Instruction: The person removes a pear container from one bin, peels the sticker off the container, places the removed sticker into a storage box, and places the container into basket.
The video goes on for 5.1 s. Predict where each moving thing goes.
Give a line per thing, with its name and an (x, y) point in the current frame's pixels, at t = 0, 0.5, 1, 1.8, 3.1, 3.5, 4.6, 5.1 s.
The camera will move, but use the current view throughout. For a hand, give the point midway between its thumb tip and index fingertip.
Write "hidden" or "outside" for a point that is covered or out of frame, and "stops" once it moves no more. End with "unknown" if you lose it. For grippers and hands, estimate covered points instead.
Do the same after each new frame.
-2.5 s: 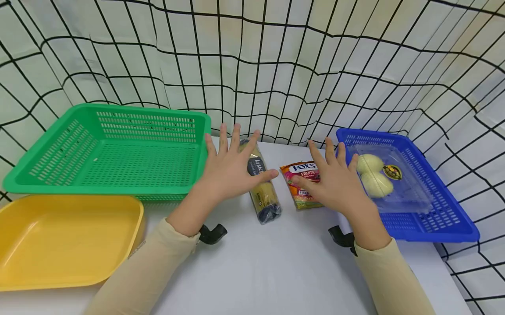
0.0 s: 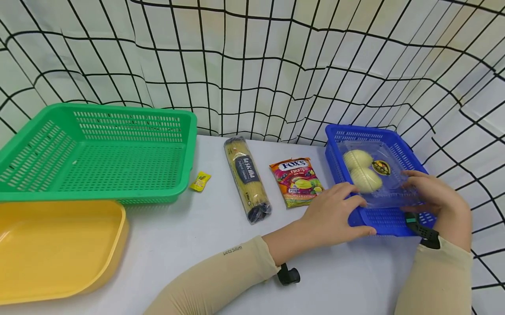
clear plastic container with two pears: (376, 173) (376, 171) (376, 169) (381, 160) (362, 160) (350, 163) (295, 187) (269, 212)
round black and gold sticker: (381, 167) (380, 164) (378, 161) (391, 152) (368, 145) (356, 147) (306, 171) (279, 197)
left hand: (358, 218) (359, 218) (358, 218) (358, 213) (311, 137) (299, 133) (243, 171) (217, 201)
right hand: (393, 176) (393, 175) (396, 171) (410, 165) (392, 151) (381, 151) (329, 163) (302, 180)

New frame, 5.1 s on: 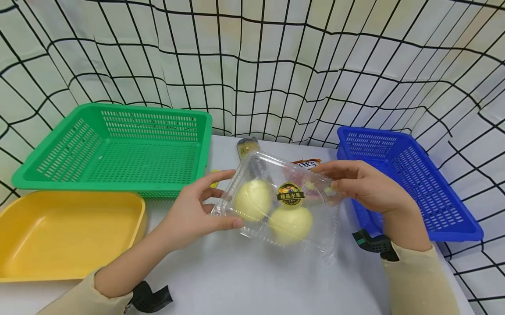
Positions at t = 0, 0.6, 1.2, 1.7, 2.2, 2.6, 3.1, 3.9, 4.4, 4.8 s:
clear plastic container with two pears: (279, 207) (262, 233) (262, 239) (259, 243) stops
round black and gold sticker: (290, 194) (268, 220) (268, 228) (265, 233) (266, 232) (266, 232) (265, 232) (266, 234) (269, 233) (270, 222)
left hand: (231, 196) (209, 224) (210, 236) (211, 243) stops
right hand: (312, 179) (287, 196) (282, 201) (278, 205) (278, 200) (267, 211) (255, 219) (252, 219) (254, 217) (257, 208)

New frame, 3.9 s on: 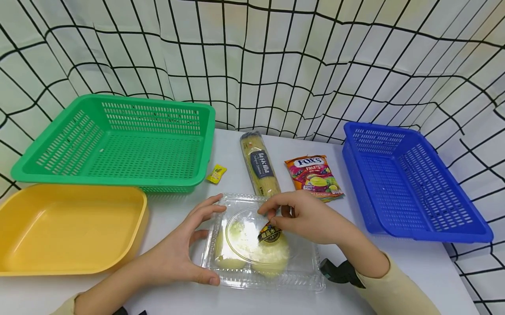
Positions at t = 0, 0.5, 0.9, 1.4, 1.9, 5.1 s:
clear plastic container with two pears: (262, 242) (263, 242) (262, 244) (262, 243) (256, 251) (256, 251)
round black and gold sticker: (270, 232) (273, 231) (274, 220) (276, 215) (273, 192) (119, 241)
left hand: (214, 242) (214, 241) (214, 242) (214, 241) (205, 226) (6, 241)
right hand: (256, 217) (258, 215) (262, 205) (264, 201) (263, 179) (79, 225)

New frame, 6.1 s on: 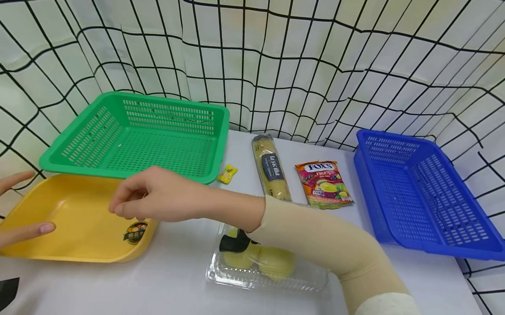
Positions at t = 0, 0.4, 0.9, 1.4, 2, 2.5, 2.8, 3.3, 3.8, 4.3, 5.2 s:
clear plastic container with two pears: (265, 254) (265, 254) (265, 254) (265, 254) (265, 254) (265, 254) (265, 254) (278, 239) (276, 241) (276, 241) (271, 224)
left hand: (39, 187) (79, 179) (153, 189) (220, 215) (231, 234) (222, 235) (219, 235) (221, 235) (220, 236) (220, 236) (203, 218)
right hand: (110, 213) (132, 197) (193, 176) (275, 185) (313, 215) (317, 224) (315, 230) (314, 240) (312, 242) (313, 242) (310, 220)

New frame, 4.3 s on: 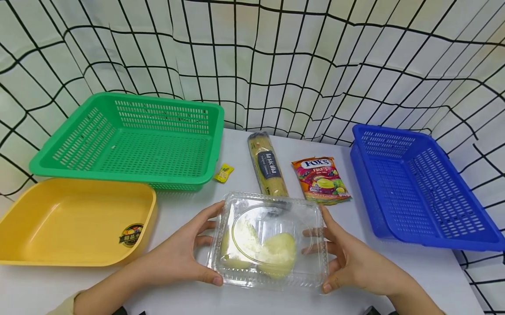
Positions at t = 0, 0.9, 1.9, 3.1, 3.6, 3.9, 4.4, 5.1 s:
clear plastic container with two pears: (269, 242) (260, 221) (210, 156) (147, 124) (144, 131) (141, 135) (139, 139) (143, 145)
left hand: (216, 237) (198, 219) (145, 159) (87, 127) (86, 132) (84, 136) (82, 139) (88, 143)
right hand: (311, 240) (307, 218) (263, 162) (197, 131) (183, 129) (178, 130) (167, 133) (166, 137)

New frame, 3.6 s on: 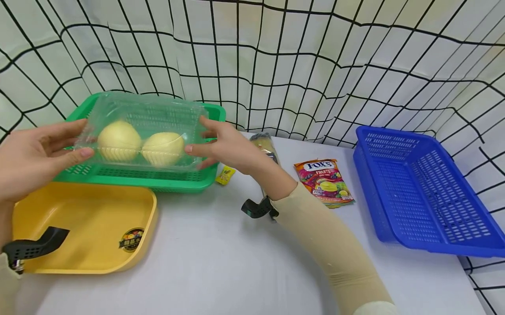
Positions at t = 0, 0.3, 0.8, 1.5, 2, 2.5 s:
clear plastic container with two pears: (144, 133) (141, 137) (139, 141) (142, 146) stops
left hand: (84, 135) (82, 138) (81, 141) (87, 145) (88, 139) unknown
right hand: (184, 132) (178, 132) (167, 135) stops

